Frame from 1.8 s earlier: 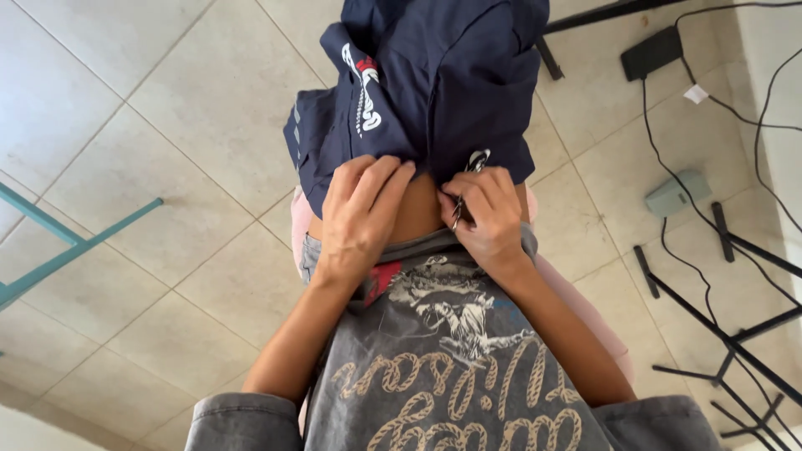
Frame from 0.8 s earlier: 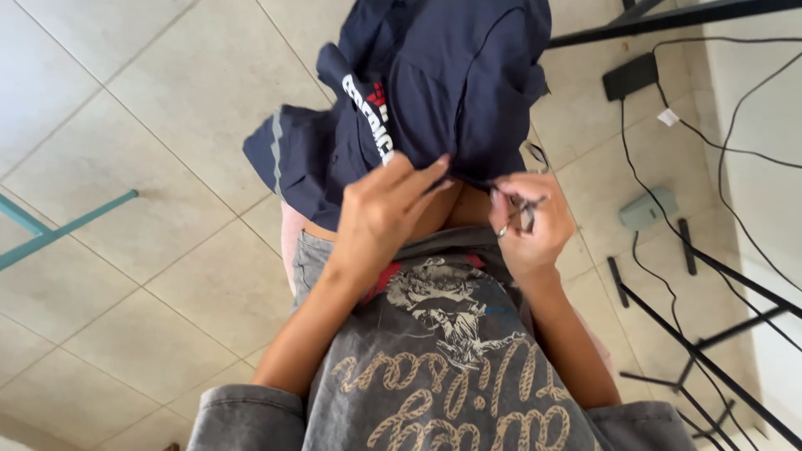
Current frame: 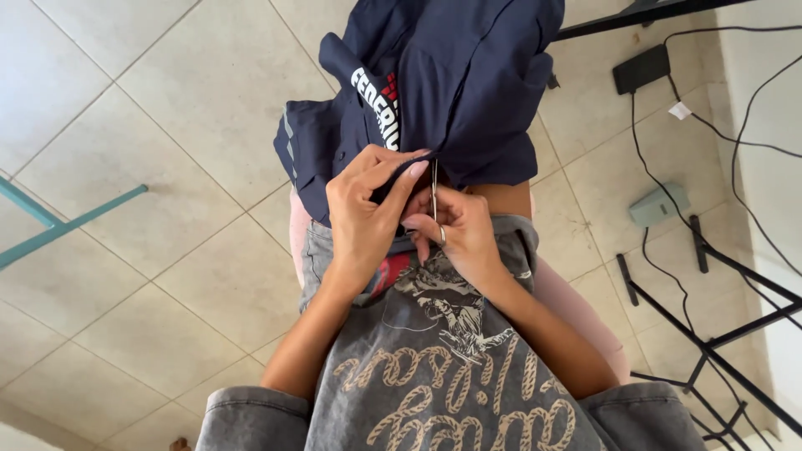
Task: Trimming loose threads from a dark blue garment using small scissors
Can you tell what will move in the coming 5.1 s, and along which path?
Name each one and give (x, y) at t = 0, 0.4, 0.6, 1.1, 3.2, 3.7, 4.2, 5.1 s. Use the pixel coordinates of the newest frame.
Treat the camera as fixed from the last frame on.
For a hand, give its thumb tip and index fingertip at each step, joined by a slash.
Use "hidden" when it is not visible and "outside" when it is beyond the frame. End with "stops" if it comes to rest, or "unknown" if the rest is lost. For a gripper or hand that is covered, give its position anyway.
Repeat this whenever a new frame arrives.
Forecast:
dark blue garment: (436, 100) (433, 105) (431, 104) (444, 67) hidden (470, 267) (431, 165) (427, 160)
small metal scissors: (435, 204) (438, 207) (435, 218) (499, 171) hidden (720, 203) (661, 162) (515, 313)
left hand: (418, 164)/(425, 159) (418, 166)/(423, 159) (413, 161)/(418, 153) (435, 141)/(446, 132) unknown
right hand: (407, 217)/(410, 218) (411, 214)/(416, 221) (405, 228)/(414, 226) (474, 155)/(478, 160) unknown

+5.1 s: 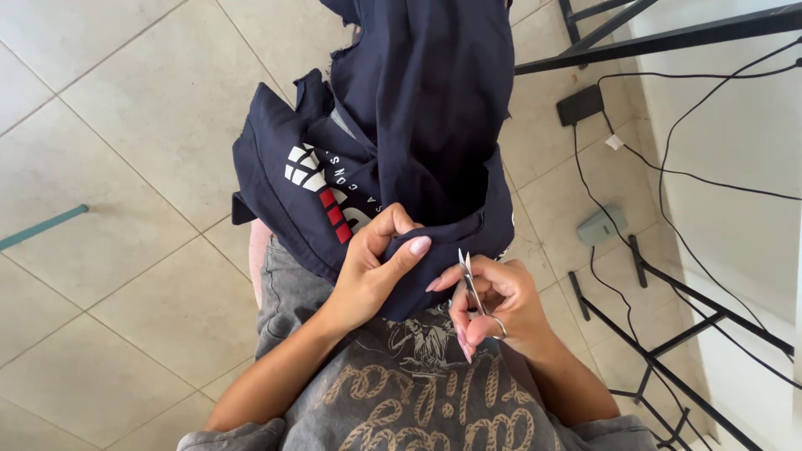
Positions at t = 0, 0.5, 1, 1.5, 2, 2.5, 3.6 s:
dark blue garment: (395, 157) (396, 159) (397, 161) (397, 153) (396, 158) (399, 175) (454, 169)
small metal scissors: (475, 292) (527, 260) (480, 288) (517, 251) (516, 262) (519, 284) (604, 304)
left hand: (418, 237)/(411, 247) (411, 236)/(408, 249) (410, 236)/(404, 250) (437, 265)/(426, 270) (465, 271)/(445, 290) (462, 286)/(457, 307) (554, 271)/(569, 279)
right hand: (464, 343)/(442, 292) (498, 302)/(480, 270) (486, 333)/(449, 296) (473, 257)/(486, 239) (479, 274)/(489, 272) (495, 302)/(481, 295) (568, 310)/(567, 315)

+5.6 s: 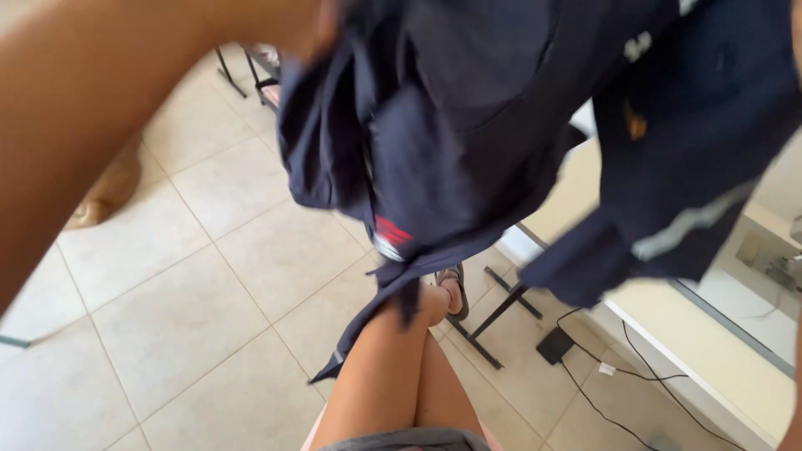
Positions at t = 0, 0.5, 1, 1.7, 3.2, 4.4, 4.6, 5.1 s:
dark blue garment: (501, 125) (472, 98) (434, 186) (397, 351) (398, 356) stops
left hand: (338, 66)/(345, 47) outside (296, 162)/(283, 163) (359, 428)/(362, 426) (396, 409)/(395, 404) (391, 414)/(392, 410) stops

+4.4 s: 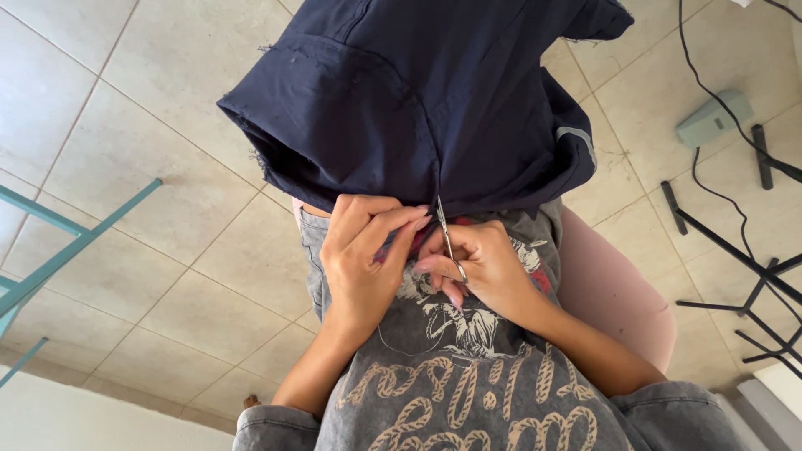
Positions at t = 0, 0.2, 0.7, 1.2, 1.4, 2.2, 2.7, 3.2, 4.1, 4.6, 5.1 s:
dark blue garment: (424, 106) (423, 107) (423, 105) (422, 106) (422, 104) (421, 97) (425, 93) (431, 93) (433, 77) stops
small metal scissors: (447, 238) (447, 236) (448, 238) (444, 234) (445, 228) (443, 224) (447, 205) (443, 203) (482, 192) (434, 199) (435, 195)
left hand: (422, 211)/(423, 210) (420, 213)/(421, 211) (417, 216)/(416, 213) (413, 218)/(411, 217) (411, 218)/(410, 218) (390, 223)/(387, 223) (392, 226)/(389, 226) (389, 228)/(386, 228) (415, 151)/(407, 154) (397, 166)/(395, 170) (398, 167)/(395, 172)
right hand: (415, 264)/(422, 268) (415, 264)/(422, 269) (416, 268)/(422, 273) (412, 264)/(419, 269) (412, 258)/(419, 265) (415, 251)/(419, 259) (426, 236)/(423, 248) (415, 233)/(418, 243) (448, 224)/(449, 228) (406, 229)/(410, 244) (408, 229)/(411, 239)

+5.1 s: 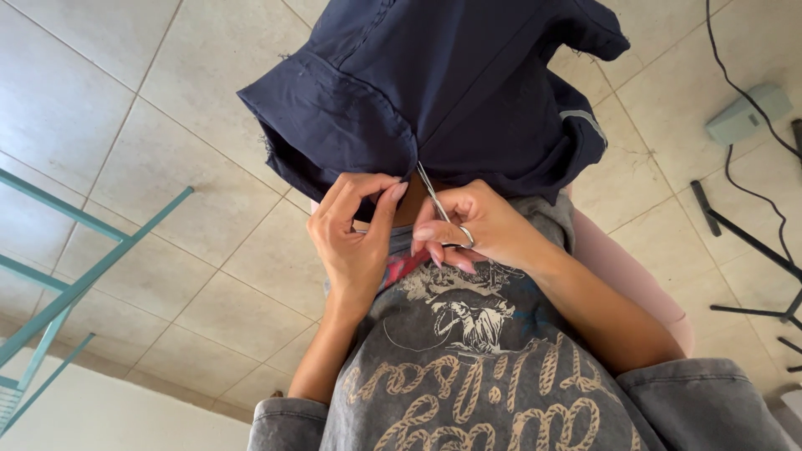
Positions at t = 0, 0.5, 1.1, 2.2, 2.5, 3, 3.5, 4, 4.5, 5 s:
dark blue garment: (432, 98) (432, 98) (432, 97) (432, 94) (433, 94) (436, 92) (441, 78) (435, 84) stops
small metal scissors: (439, 204) (441, 206) (433, 198) (433, 195) (427, 189) (451, 177) (472, 173) (433, 197) (424, 176) (425, 179)
left hand: (401, 179)/(399, 183) (397, 182)/(395, 187) (392, 189)/(390, 194) (384, 195)/(382, 200) (385, 195)/(383, 201) (380, 192)/(376, 195) (413, 144)/(400, 158) (384, 159)/(391, 172) (386, 162)/(394, 172) (387, 165)/(396, 174)
right hand: (413, 237)/(417, 246) (413, 240)/(420, 250) (404, 228)/(411, 239) (407, 229)/(411, 239) (400, 218)/(406, 228) (421, 205)/(426, 220) (438, 184)/(436, 169) (415, 238)/(416, 236) (405, 216)/(401, 212) (401, 218)/(410, 218)

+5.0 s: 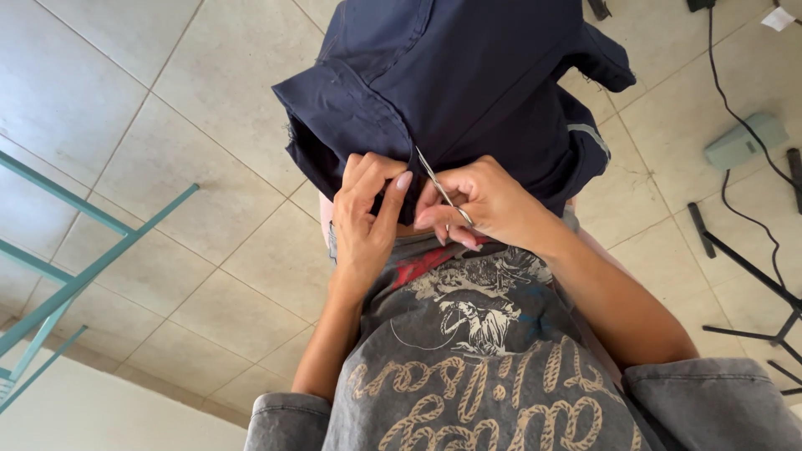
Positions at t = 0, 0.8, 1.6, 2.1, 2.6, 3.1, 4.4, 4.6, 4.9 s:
dark blue garment: (451, 100) (450, 99) (448, 96) (430, 75) (398, 86) (395, 90) stops
small metal scissors: (440, 188) (445, 190) (443, 179) (443, 177) (456, 189) (450, 192) (454, 196) stops
left hand: (406, 173)/(413, 183) (406, 176)/(412, 185) (415, 177)/(416, 183) (400, 142)/(405, 146) (404, 159)/(409, 159) (401, 165)/(408, 166) (401, 177)/(411, 175) stops
right hand: (416, 224)/(424, 225) (423, 226)/(430, 228) (415, 211)/(429, 218) (421, 217)/(433, 219) (433, 224)/(445, 213) (427, 236)/(435, 222) (436, 244)/(443, 234) (442, 255)/(448, 244) (443, 252)/(449, 243)

